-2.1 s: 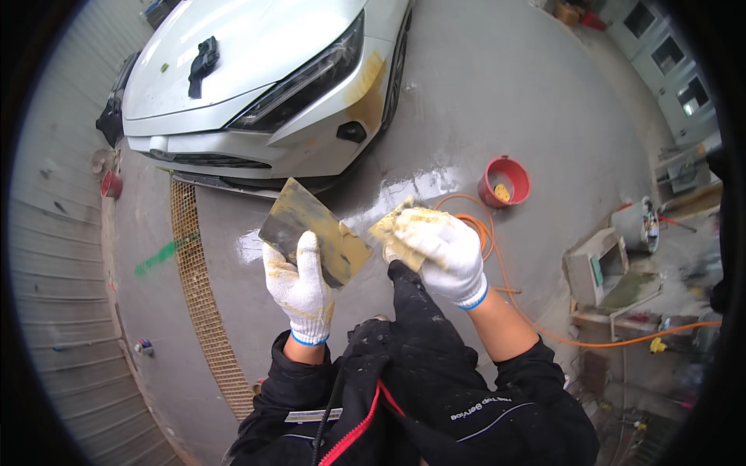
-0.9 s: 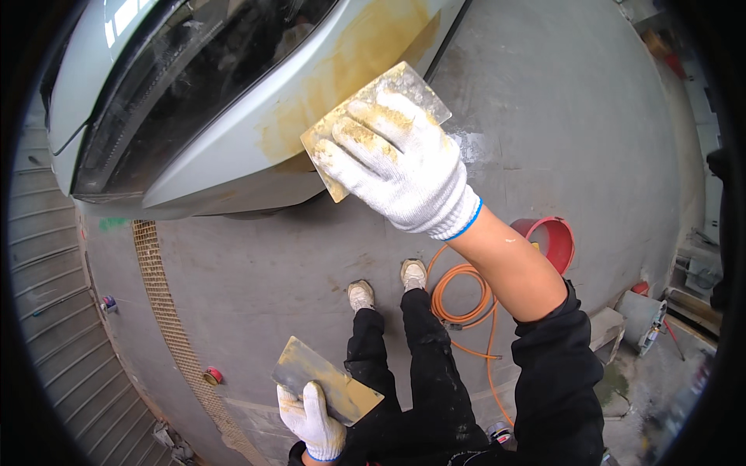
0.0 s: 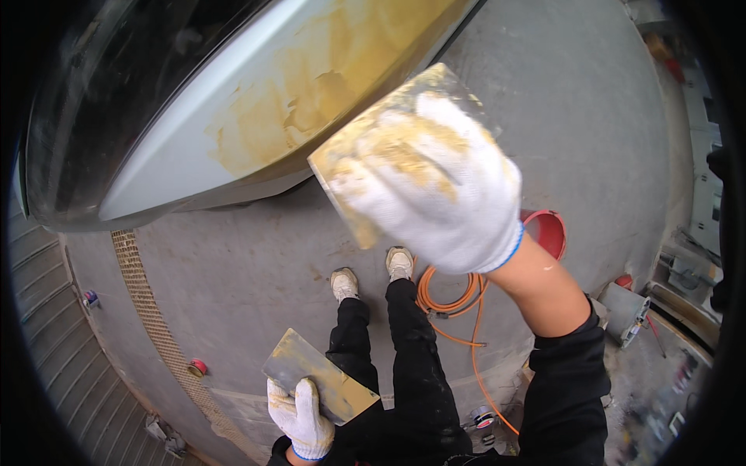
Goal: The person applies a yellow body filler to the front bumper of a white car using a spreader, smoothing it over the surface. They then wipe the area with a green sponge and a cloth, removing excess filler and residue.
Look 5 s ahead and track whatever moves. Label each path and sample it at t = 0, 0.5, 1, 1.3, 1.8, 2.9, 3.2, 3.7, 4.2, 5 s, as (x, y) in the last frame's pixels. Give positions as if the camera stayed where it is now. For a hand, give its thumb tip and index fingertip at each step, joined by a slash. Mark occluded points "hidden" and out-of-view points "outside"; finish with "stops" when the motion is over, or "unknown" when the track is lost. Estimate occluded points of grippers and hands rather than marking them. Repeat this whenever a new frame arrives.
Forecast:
gray metal filler spreader: (319, 377) (323, 376) (327, 376) (326, 375) (329, 376) (343, 367) (348, 364) (350, 359) (351, 353) (342, 329)
yellow-coated filler spreader: (402, 151) (345, 128) (396, 126) (346, 118) (404, 107) (336, 127) (416, 68) (414, 81) (366, 49) (455, 56)
left hand: (306, 383)/(290, 361) (310, 380)/(296, 359) (313, 380)/(303, 357) (311, 379)/(302, 357) (313, 378)/(305, 355) (327, 372)/(316, 344) (330, 367)/(321, 340) (332, 364)/(321, 335) (332, 357)/(320, 329) (328, 341)/(299, 307)
right hand: (381, 199)/(342, 179) (314, 189)/(284, 172) (379, 183)/(320, 172) (322, 175)/(297, 158) (404, 164)/(340, 153) (349, 208)/(290, 187) (429, 144)/(371, 107) (418, 145)/(375, 112) (379, 106)/(336, 72) (480, 88)/(447, 65)

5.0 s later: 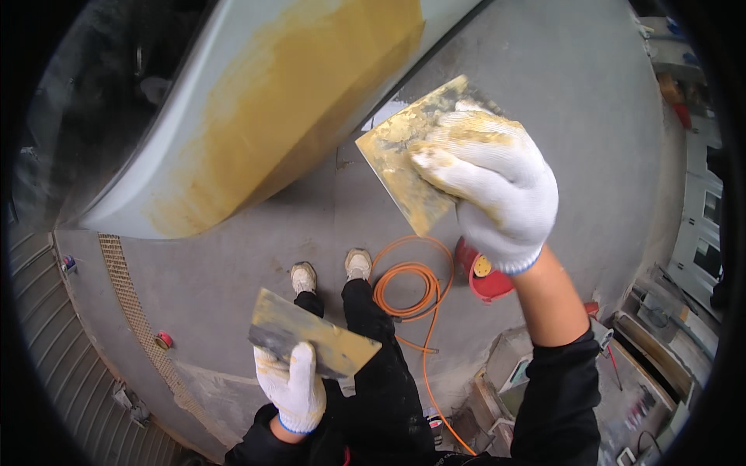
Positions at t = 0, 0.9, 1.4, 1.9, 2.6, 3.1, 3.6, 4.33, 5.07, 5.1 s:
gray metal filler spreader: (311, 336) (259, 320) (223, 324) (190, 366) outside outside (294, 459) (363, 432) (224, 433) (219, 430)
yellow-coated filler spreader: (425, 151) (336, 186) (323, 214) (196, 399) hidden (162, 463) (282, 462) (361, 428) (227, 423) (221, 420)
round metal can lid: hidden hidden hidden hidden (316, 414) (316, 414) (316, 414) (308, 403) (166, 350) (166, 348)
left hand: (300, 344)/(278, 314) (237, 337)/(227, 304) (199, 339)/(196, 316) (170, 380)/(164, 358) outside outside (301, 455)/(298, 447) (360, 428)/(377, 424) (242, 436)/(242, 427) (237, 433)/(236, 424)
right hand: (442, 177)/(415, 165) (340, 222)/(300, 197) (367, 208)/(327, 176) (250, 372)/(227, 350) outside (161, 441)/(161, 440) (266, 435)/(264, 422) (309, 398)/(307, 404) (178, 351)/(159, 343) (177, 349)/(158, 341)

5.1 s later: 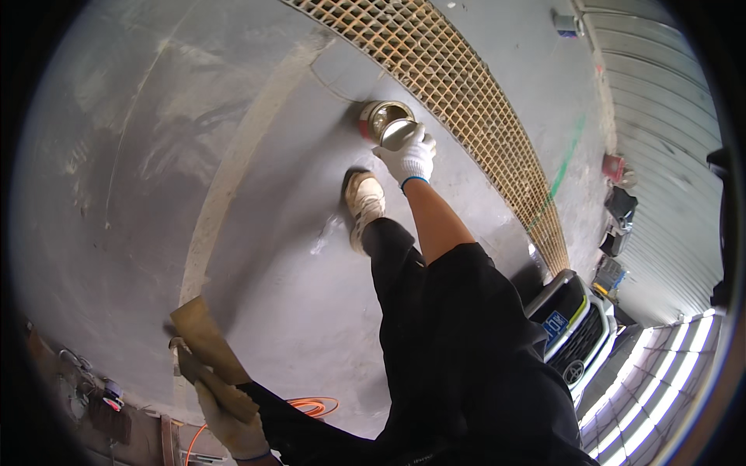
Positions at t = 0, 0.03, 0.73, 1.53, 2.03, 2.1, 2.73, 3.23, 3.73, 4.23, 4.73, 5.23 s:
gray metal filler spreader: (213, 382) (225, 373) (405, 239) (372, 128) (394, 123) (394, 123) (394, 123) (394, 123) (394, 123) hidden hidden hidden
yellow-coated filler spreader: (210, 340) (222, 331) (364, 209) (408, 132) (406, 134) (406, 134) (406, 134) (406, 134) (406, 134) hidden hidden hidden
round metal can lid: (400, 136) (399, 132) (397, 122) (378, 123) (378, 123) (378, 123) hidden hidden hidden hidden hidden hidden
left hand: (193, 391)/(204, 370) (202, 383)/(217, 364) (317, 268)/(323, 257) (362, 135)/(355, 143) (452, 229)/(433, 221) (461, 252)/(441, 243) (462, 218)/(445, 228) (478, 143)/(447, 146) (514, 61)/(487, 59) (459, 275)/(450, 263) (392, 437)/(387, 428) (385, 448)/(385, 440)
right hand: (373, 158)/(421, 127) (374, 152)/(420, 122) (386, 133)/(404, 125) (402, 147)/(393, 156) (416, 199)/(409, 208) (431, 201)/(421, 211) (481, 217)/(469, 212) (532, 268)/(538, 227) (324, 378)/(309, 371) (224, 370)/(215, 357) (284, 434)/(277, 426) (289, 446)/(282, 440)

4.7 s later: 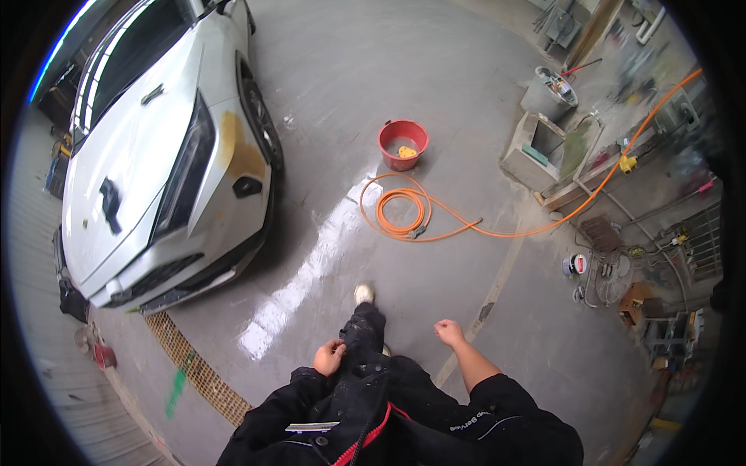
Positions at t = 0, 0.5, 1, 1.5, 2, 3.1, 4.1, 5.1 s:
red plastic bucket: (403, 144) (403, 144) (406, 151) (413, 160) (393, 152) (298, 191) stops
left hand: (340, 346)/(341, 344) (342, 284)/(339, 287) (421, 269)/(408, 276) (430, 235)/(429, 244) (411, 233)/(414, 237) (129, 173)/(126, 177) (137, 179)/(121, 169) (121, 192)/(112, 175)
right hand: (431, 326)/(433, 327) (442, 250)/(446, 251) (426, 153)/(434, 142) (426, 147)/(431, 144) (390, 161)/(397, 165) (250, 146)/(256, 139) (246, 135)/(246, 132) (243, 134)/(244, 132)

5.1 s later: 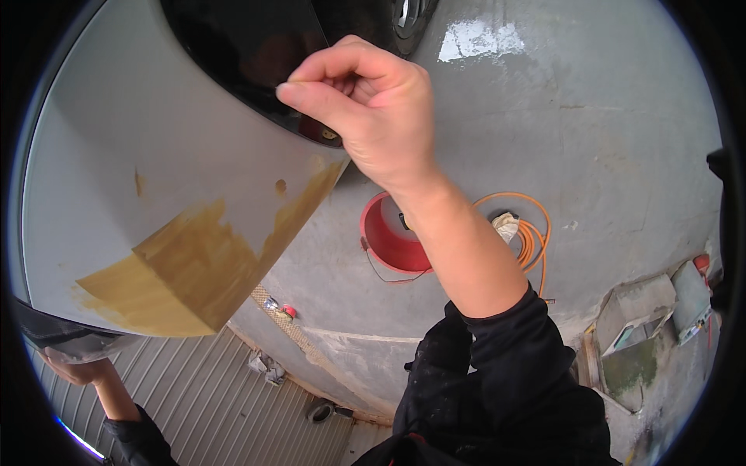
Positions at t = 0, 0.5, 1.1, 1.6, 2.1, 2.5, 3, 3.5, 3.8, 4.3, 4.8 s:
left hand: (64, 328)/(46, 341) (61, 334)/(45, 339) (61, 338)/(45, 340) (65, 328)/(47, 339) (65, 325)/(47, 339) (63, 326)/(45, 338) (62, 325)/(46, 334) (60, 331)/(44, 337) (60, 333)/(44, 339) (52, 314)/(40, 312) unknown
right hand: (281, 96)/(290, 86) (281, 92)/(288, 84) (284, 95)/(291, 84) (281, 94)/(289, 86) (279, 92)/(285, 82) (275, 85)/(297, 84) (290, 108)/(332, 112) (289, 102)/(297, 94) (281, 100)/(293, 95) (283, 91)/(309, 91) (416, 223)/(426, 219)

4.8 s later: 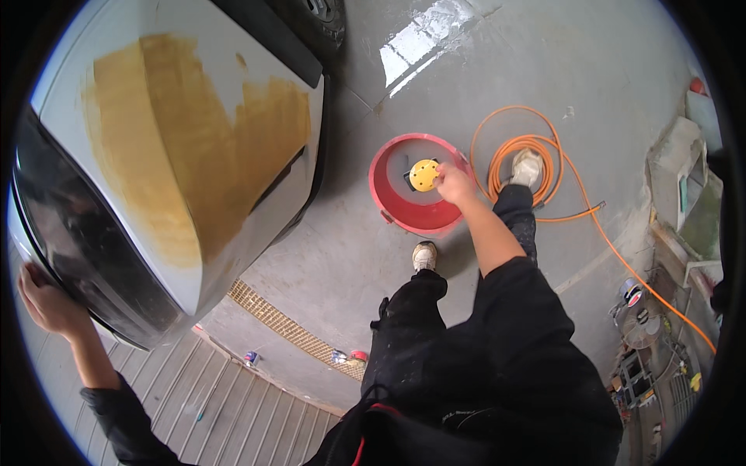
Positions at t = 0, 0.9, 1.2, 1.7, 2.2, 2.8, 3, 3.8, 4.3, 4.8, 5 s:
red plastic bucket: (421, 183) (423, 211) (405, 247) (378, 267) stops
round yellow sanding pad with holes: (424, 175) (424, 175) (424, 175) (424, 175) (424, 175) (424, 175) (424, 175) (361, 279) (385, 278) (376, 283) hidden
yellow and white sanding sponge: hidden hidden hidden (388, 261) (383, 269) (378, 278) (345, 281) (350, 276) (378, 263) (378, 263) hidden
green and black sanding block: hidden hidden hidden hidden hidden (369, 270) (369, 270) (372, 270) (372, 282) (371, 279) (389, 260)
right hand: (428, 180)/(436, 173) (381, 250)/(399, 231) (362, 274)/(381, 257) (373, 282)/(373, 282) (403, 229)/(411, 226) (373, 282)/(380, 275) (371, 285)/(369, 281) (378, 277)/(386, 264) (384, 289)/(386, 273) (379, 281)/(382, 268) (391, 258)/(403, 249)

